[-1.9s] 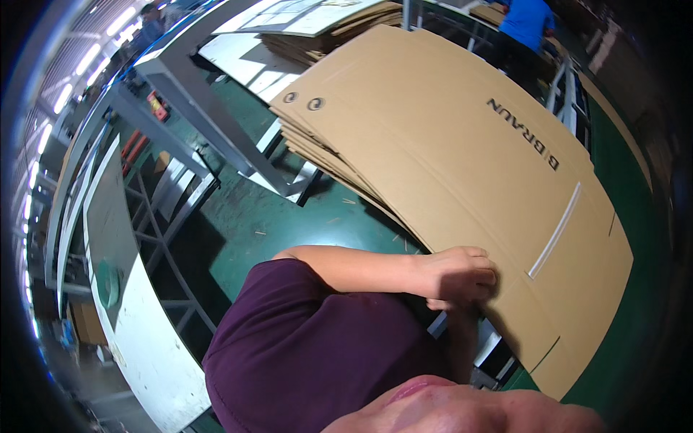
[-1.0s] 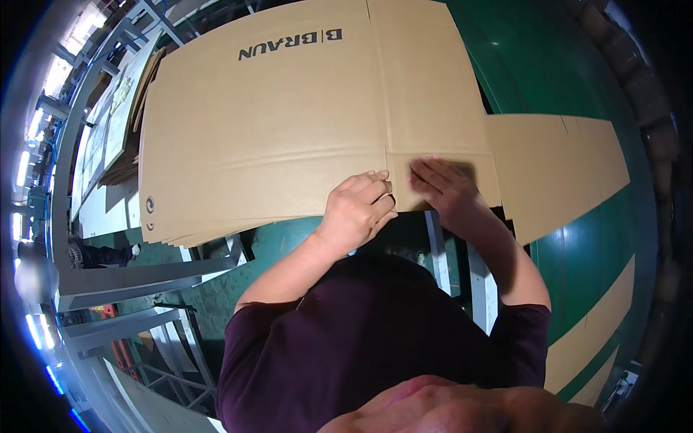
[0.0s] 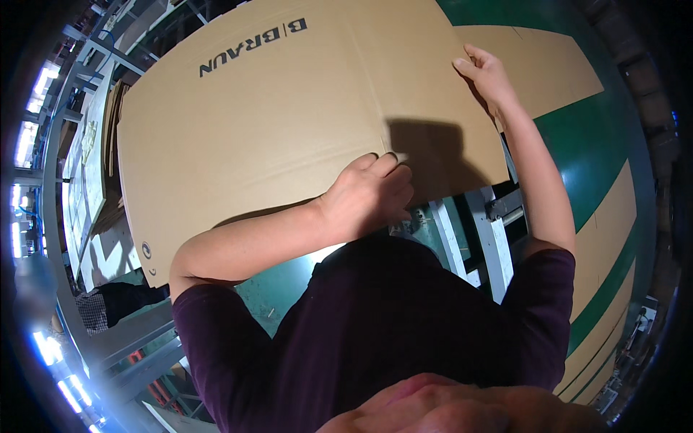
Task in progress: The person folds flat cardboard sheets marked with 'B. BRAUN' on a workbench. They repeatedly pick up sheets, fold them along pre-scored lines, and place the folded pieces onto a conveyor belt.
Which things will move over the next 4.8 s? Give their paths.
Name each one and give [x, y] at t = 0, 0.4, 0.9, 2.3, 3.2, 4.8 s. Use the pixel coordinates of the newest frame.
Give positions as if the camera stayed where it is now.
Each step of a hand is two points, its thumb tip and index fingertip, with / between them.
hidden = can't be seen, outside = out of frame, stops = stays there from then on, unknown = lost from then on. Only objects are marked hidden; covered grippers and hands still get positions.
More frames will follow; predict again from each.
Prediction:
B. Braun cardboard sheet: [303, 119] [303, 123] [297, 124] [346, 96] [367, 83] [353, 105]
B. Braun cardboard sheet: hidden hidden hidden [602, 209] [573, 271] [584, 210]
left hand: [399, 215]/[396, 199] [134, 151]/[127, 160] [123, 154]/[125, 172] [381, 198]/[381, 177] [367, 193]/[353, 169] [365, 175]/[362, 153]
right hand: [448, 64]/[462, 48] [437, 55]/[438, 41] [415, 46]/[434, 35] [430, 56]/[429, 49] [531, 268]/[538, 273] [571, 291]/[577, 283]

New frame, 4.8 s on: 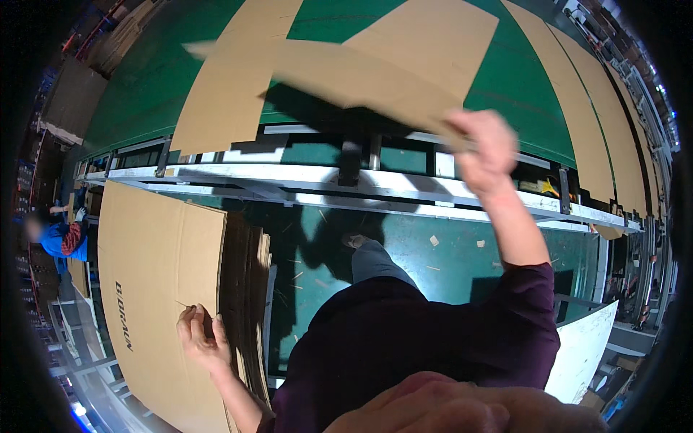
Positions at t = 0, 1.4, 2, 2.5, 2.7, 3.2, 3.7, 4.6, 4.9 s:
B. Braun cardboard sheet: [352, 81] [148, 343] [154, 338] [147, 319] [152, 329] [155, 315] [151, 313] [155, 366] [150, 346]
left hand: [217, 314]/[201, 306] [231, 324]/[211, 313] [278, 372]/[263, 369] [220, 311]/[208, 313] [227, 305]/[214, 311] [223, 310]/[212, 313] [221, 304]/[209, 308] [203, 295]/[199, 297] [204, 302]/[195, 306]
right hand: [470, 139]/[465, 121] [221, 294]/[200, 276] [260, 297]/[262, 317] [168, 149]/[158, 145] [207, 276]/[190, 281] [204, 298]/[188, 304] [202, 290]/[184, 297] [192, 252]/[176, 252] [199, 251]/[177, 259]

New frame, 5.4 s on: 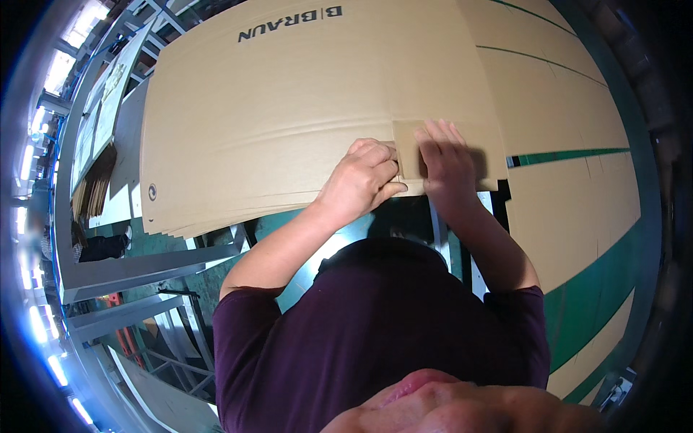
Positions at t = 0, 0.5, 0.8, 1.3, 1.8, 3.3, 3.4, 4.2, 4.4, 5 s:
B. Braun cardboard sheet: [319, 92] [312, 97] [330, 88] [321, 94] [319, 95] [319, 105] [319, 107] [251, 145] [214, 151] [169, 155]
stack of folded cardboard boxes: [217, 222] [217, 222] [217, 222] [217, 222] [217, 222] [326, 109] [326, 111] [272, 147] [239, 151] [188, 158]
left hand: [403, 186]/[396, 173] [396, 175]/[390, 162] [373, 73]/[354, 39] [373, 71]/[356, 36] [376, 74]/[362, 36] [398, 185]/[398, 161] [398, 185]/[398, 159] [231, 219]/[227, 198] [179, 223]/[177, 211] [126, 206]/[127, 198]
right hand: [427, 153]/[420, 132] [423, 145]/[407, 113] [447, 91]/[447, 64] [447, 16]/[451, 23] [454, 24]/[458, 32] [497, 84]/[495, 81] [497, 86]/[495, 82] [335, 123]/[324, 122] [293, 136]/[283, 136] [227, 147]/[224, 145]

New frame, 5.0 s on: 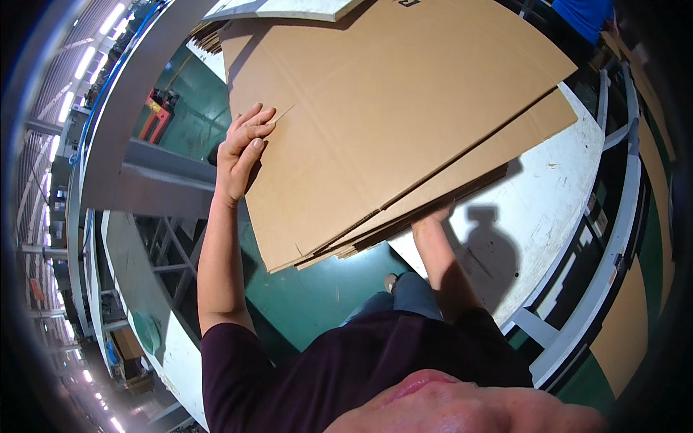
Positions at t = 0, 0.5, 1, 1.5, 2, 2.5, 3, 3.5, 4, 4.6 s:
B. Braun cardboard sheet: [374, 108] [329, 68] hidden hidden hidden hidden hidden hidden hidden hidden
stack of folded cardboard boxes: [390, 135] [351, 93] [315, 74] [316, 55] [380, 44] stops
B. Braun cardboard sheet: hidden hidden hidden hidden hidden hidden [605, 367] [605, 367] [620, 365] [566, 325]
left hand: [265, 140]/[275, 126] [242, 66]/[250, 57] [249, 24]/[247, 20] [245, 44]/[238, 40] [256, 65]/[245, 60] [322, 230]/[323, 222] [318, 284]/[318, 277] [385, 265]/[384, 257] [479, 302]/[480, 296] [527, 267]/[526, 274]
right hand: [445, 182]/[439, 167] [404, 110]/[399, 103] [386, 52]/[380, 52] unknown

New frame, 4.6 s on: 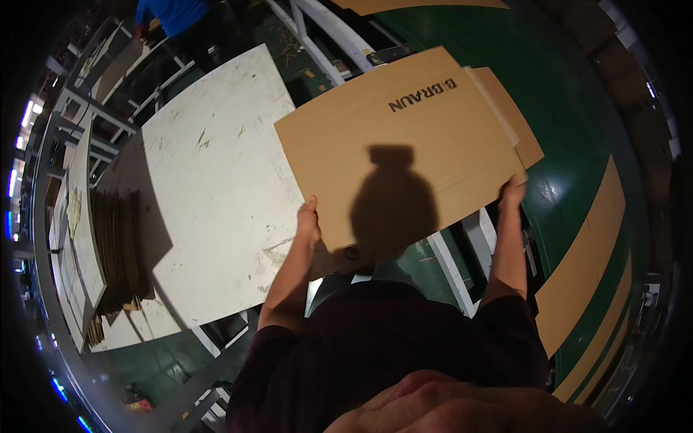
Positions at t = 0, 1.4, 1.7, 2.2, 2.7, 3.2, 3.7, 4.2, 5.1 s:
B. Braun cardboard sheet: [406, 152] [286, 223] [274, 221] [272, 223] [273, 222] [274, 221] [272, 220] [284, 217] hidden
left hand: [312, 196]/[324, 195] [335, 268]/[335, 260] [336, 269]/[333, 255] [341, 270]/[335, 256] [339, 271]/[331, 255] [338, 270]/[332, 253] [339, 265]/[336, 251] [326, 260]/[326, 255] unknown
right hand: [515, 172]/[509, 171] [387, 183]/[386, 172] [317, 225]/[320, 219] [345, 261]/[329, 246] [349, 263]/[335, 254] [348, 258]/[333, 247] [349, 257]/[334, 245] [411, 254]/[405, 243] [532, 295]/[545, 290]

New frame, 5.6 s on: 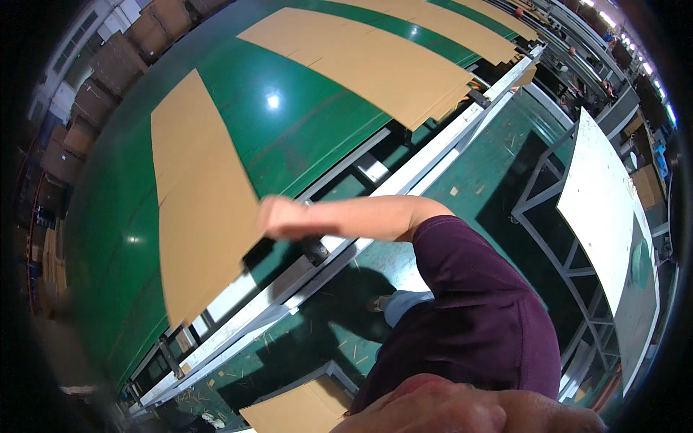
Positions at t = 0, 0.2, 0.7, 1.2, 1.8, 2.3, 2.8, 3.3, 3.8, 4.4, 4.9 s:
B. Braun cardboard sheet: [200, 200] [175, 300] [201, 301] [250, 424] outside outside outside outside outside outside outside
right hand: [279, 234]/[278, 229] [183, 360]/[198, 344] [236, 275]/[235, 263] [288, 390]/[284, 388] [391, 423]/[404, 420] [326, 390]/[325, 390] [287, 383]/[277, 384] [321, 402]/[312, 403] [290, 401]/[270, 391] [290, 407]/[278, 397] [291, 402]/[277, 388]

